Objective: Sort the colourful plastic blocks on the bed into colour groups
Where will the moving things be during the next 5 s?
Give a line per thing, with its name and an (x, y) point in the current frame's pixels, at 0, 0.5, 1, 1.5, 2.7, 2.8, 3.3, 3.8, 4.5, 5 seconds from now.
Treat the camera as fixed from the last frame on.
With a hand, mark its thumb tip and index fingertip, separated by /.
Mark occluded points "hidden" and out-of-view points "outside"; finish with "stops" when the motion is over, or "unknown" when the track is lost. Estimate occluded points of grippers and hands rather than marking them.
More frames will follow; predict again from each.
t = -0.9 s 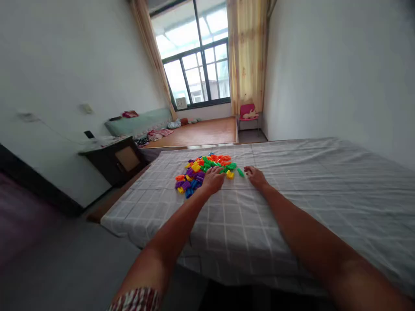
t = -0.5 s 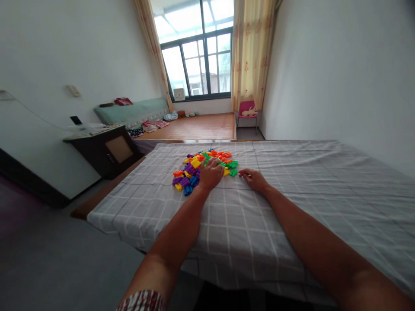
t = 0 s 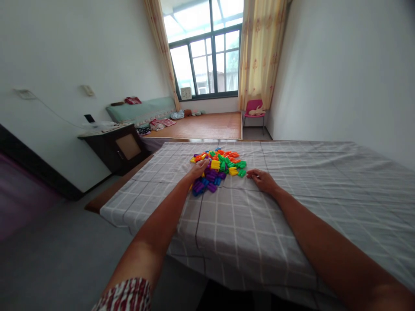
orange plastic block: hidden (237, 188) (237, 188) (237, 188) (237, 188) (237, 188) (237, 188) (242, 175) (255, 198) (255, 198)

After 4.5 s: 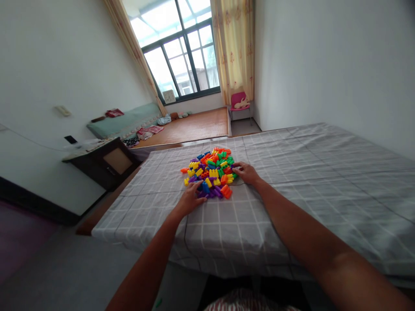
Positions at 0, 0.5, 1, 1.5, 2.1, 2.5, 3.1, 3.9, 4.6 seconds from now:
yellow plastic block: hidden (221, 178) (221, 178) (221, 178) (221, 180) (253, 147) (259, 152) (258, 152) (256, 151)
yellow plastic block: hidden (217, 172) (217, 172) (217, 172) (217, 172) (217, 172) (217, 172) (239, 150) (266, 151)
left hand: (203, 201)/(202, 183) (203, 161)/(205, 157) (206, 166)/(211, 163) (204, 168)/(210, 163) (210, 169)/(216, 167) (210, 169)/(216, 168) (206, 168)/(211, 166) stops
right hand: (232, 170)/(232, 166) (235, 167)/(233, 165) (231, 169)/(231, 166) (229, 169)/(227, 165) (217, 183)/(213, 178) (253, 147)/(255, 146) (259, 154)/(258, 152) (242, 154)/(241, 148) (269, 155)/(266, 151)

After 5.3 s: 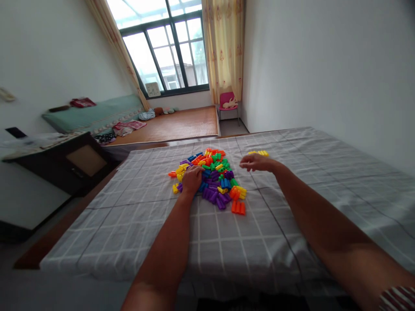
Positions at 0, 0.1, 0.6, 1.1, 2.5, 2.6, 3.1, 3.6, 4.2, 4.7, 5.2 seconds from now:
yellow plastic block: (241, 192) (242, 193) (249, 163) (254, 163) (269, 152) stops
left hand: (200, 173)/(205, 171) (200, 173)/(206, 171) (200, 172)/(205, 171) (200, 172)/(205, 171) (199, 172)/(205, 171) (200, 172)/(205, 171) (195, 170)/(202, 167) (198, 171)/(205, 169) (183, 168)/(186, 165) (174, 160)/(178, 159) (170, 168)/(176, 168)
right hand: (243, 170)/(242, 170) (242, 186)/(239, 184) (246, 163)/(249, 164) (254, 169)/(251, 161) (272, 158)/(270, 151) (273, 157)/(270, 150) (227, 176)/(222, 170) (229, 174)/(227, 172) (233, 171)/(234, 170) stops

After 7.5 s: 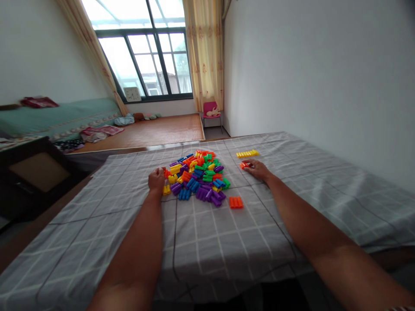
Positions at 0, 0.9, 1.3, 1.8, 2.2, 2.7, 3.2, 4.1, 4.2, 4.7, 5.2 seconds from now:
yellow plastic block: (174, 170) (174, 170) (174, 170) (174, 172) (230, 151) (259, 160) (251, 146) (237, 151) stops
yellow plastic block: hidden hidden hidden hidden hidden hidden hidden hidden hidden (168, 181) (202, 170)
right hand: (244, 168)/(242, 163) (244, 165)/(245, 165) (218, 170)/(215, 168) (172, 179)/(167, 170) (230, 154)/(227, 147) (256, 163)/(258, 159) (253, 149)/(247, 145) (241, 149)/(235, 146) (234, 147)/(228, 144) (172, 183)/(171, 180) (207, 166)/(206, 165)

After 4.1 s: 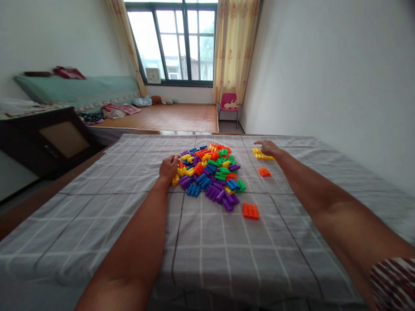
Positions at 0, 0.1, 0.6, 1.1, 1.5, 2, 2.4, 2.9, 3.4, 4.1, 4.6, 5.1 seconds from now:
yellow plastic block: hidden hidden (181, 171) (220, 166) (222, 162) (266, 148) (263, 151) stops
yellow plastic block: hidden hidden hidden hidden hidden hidden hidden hidden hidden (205, 164) (205, 164) (256, 143)
right hand: (262, 150)/(255, 145) (255, 146)/(249, 142) (182, 174)/(182, 170) (223, 162)/(221, 160) (224, 164)/(220, 158) (266, 150)/(264, 146) (262, 148)/(258, 146) (224, 147)/(221, 145) (185, 171)/(185, 168) (206, 164)/(204, 161) (208, 170)/(207, 164) (254, 143)/(260, 143)

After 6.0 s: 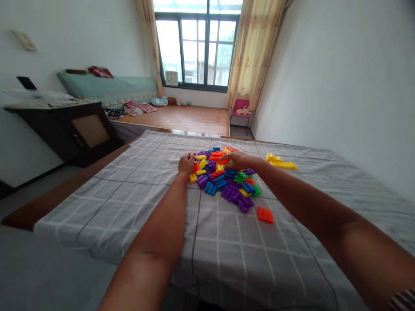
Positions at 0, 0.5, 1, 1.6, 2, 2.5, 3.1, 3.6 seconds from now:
yellow plastic block: hidden (231, 156) (287, 155) (283, 155) (282, 159) hidden hidden hidden
yellow plastic block: hidden hidden hidden hidden hidden (240, 166) (250, 168) (245, 167)
right hand: (227, 166)/(222, 162) (232, 161)/(226, 155) (284, 158)/(284, 152) (277, 159)/(275, 153) (279, 155)/(278, 157) (241, 168)/(235, 164) (255, 170)/(254, 165) (241, 169)/(246, 167)

